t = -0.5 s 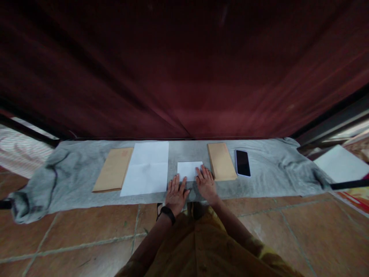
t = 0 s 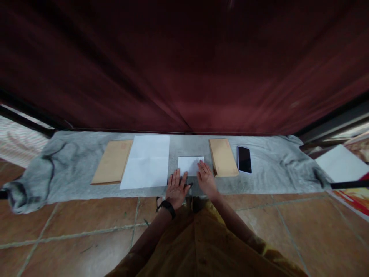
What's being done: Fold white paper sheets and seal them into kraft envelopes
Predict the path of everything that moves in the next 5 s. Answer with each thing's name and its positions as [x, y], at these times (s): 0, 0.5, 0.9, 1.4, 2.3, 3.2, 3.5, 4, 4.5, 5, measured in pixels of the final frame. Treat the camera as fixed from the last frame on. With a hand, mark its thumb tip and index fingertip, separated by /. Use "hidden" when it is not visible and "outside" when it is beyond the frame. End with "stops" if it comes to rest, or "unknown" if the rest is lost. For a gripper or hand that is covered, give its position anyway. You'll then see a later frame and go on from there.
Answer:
left hand: [188, 186]/[186, 173] [186, 188]/[184, 177] [187, 188]/[185, 178] [186, 188]/[184, 178] [186, 187]/[184, 176] [180, 170]/[177, 166] [187, 169]/[184, 167] [188, 170]/[186, 168] [184, 171]/[183, 165] [181, 170]/[178, 162]
right hand: [198, 173]/[196, 164] [181, 176]/[178, 172] [180, 170]/[177, 164] [181, 177]/[180, 170] [203, 184]/[201, 174] [192, 182]/[191, 172] [192, 178]/[190, 168] [199, 164]/[193, 165] [198, 172]/[194, 175] [194, 182]/[192, 173]

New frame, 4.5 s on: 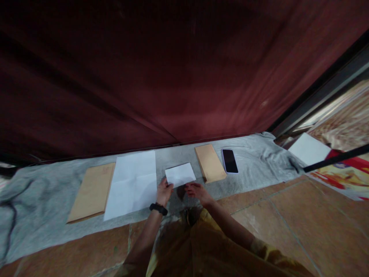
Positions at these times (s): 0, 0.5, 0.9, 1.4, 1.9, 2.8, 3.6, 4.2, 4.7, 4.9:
left hand: [174, 185]/[173, 178] [171, 184]/[167, 176] [182, 192]/[182, 184] [181, 197]/[177, 187] [185, 196]/[183, 185] [186, 195]/[184, 184] [179, 183]/[177, 173] [175, 185]/[171, 174] [173, 187]/[172, 176] [171, 188]/[171, 178]
right hand: [188, 183]/[185, 187] [186, 194]/[182, 185] [187, 193]/[182, 184] [190, 192]/[188, 183] [194, 191]/[191, 182] [187, 178]/[185, 169] [185, 182]/[186, 172] [185, 183]/[186, 171] [187, 182]/[186, 172] [188, 182]/[186, 172]

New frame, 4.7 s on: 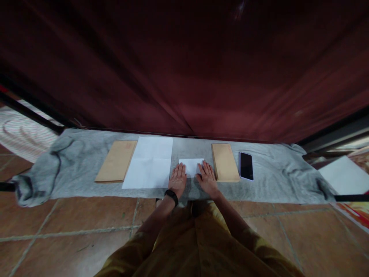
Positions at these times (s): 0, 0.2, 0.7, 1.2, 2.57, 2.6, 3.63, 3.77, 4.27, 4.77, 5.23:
left hand: [185, 175]/[185, 166] [182, 176]/[184, 167] [179, 179]/[185, 167] [181, 178]/[184, 168] [185, 177]/[184, 168] [185, 177]/[184, 168] [185, 177]/[188, 167] [185, 178]/[187, 167] [185, 175]/[184, 165] [189, 176]/[188, 175] [191, 175]/[188, 174]
right hand: [198, 175]/[199, 165] [199, 175]/[199, 165] [199, 175]/[199, 165] [199, 175]/[198, 165] [197, 169]/[194, 163] [197, 168]/[194, 162] [202, 164]/[201, 164] [203, 166]/[203, 167] [204, 170]/[205, 174] [202, 174]/[204, 176] [203, 175]/[204, 176]

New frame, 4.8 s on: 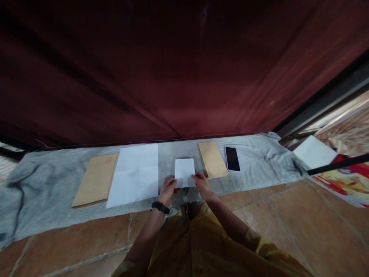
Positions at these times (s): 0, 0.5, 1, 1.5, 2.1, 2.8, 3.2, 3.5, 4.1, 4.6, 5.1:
folded white paper: [185, 172] [186, 171] [186, 177] [186, 182] [184, 181] [184, 177] [184, 168] [185, 172] stops
left hand: [179, 180]/[178, 179] [181, 179]/[177, 178] [180, 182]/[178, 181] [176, 182]/[174, 182] [171, 179]/[170, 180] [174, 180]/[171, 179] [172, 175]/[171, 174] [172, 184]/[175, 184] [172, 186]/[178, 182] [171, 186]/[177, 181] [104, 189]/[79, 192]

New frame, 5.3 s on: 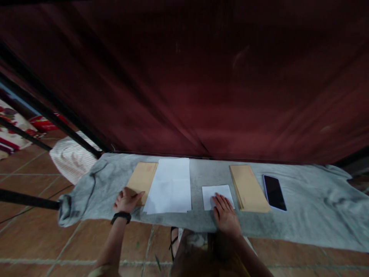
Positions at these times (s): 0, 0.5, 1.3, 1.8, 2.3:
kraft envelope: [141, 181] [132, 185] [179, 195] [183, 196] [182, 201]
left hand: [143, 192]/[127, 189] [126, 194]/[121, 195] [185, 206]/[179, 209] [193, 208]/[189, 207] [197, 213]/[194, 211]
right hand: [216, 209]/[213, 198] [215, 209]/[212, 198] [217, 209]/[213, 198] [203, 200]/[200, 201] [202, 202]/[202, 204]

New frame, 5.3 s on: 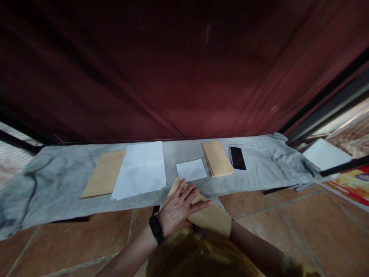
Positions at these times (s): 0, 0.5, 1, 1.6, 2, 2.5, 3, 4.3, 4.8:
kraft envelope: [199, 210] [191, 213] [168, 195] [145, 183] [144, 179] [146, 178] [146, 179] [173, 190] [186, 201]
left hand: [193, 220]/[210, 203] [190, 224]/[207, 206] [162, 204]/[174, 179] [142, 196]/[143, 166] [140, 193]/[146, 165] [140, 192]/[148, 165] [141, 193]/[147, 167] [166, 198]/[182, 179] [182, 210]/[202, 191]

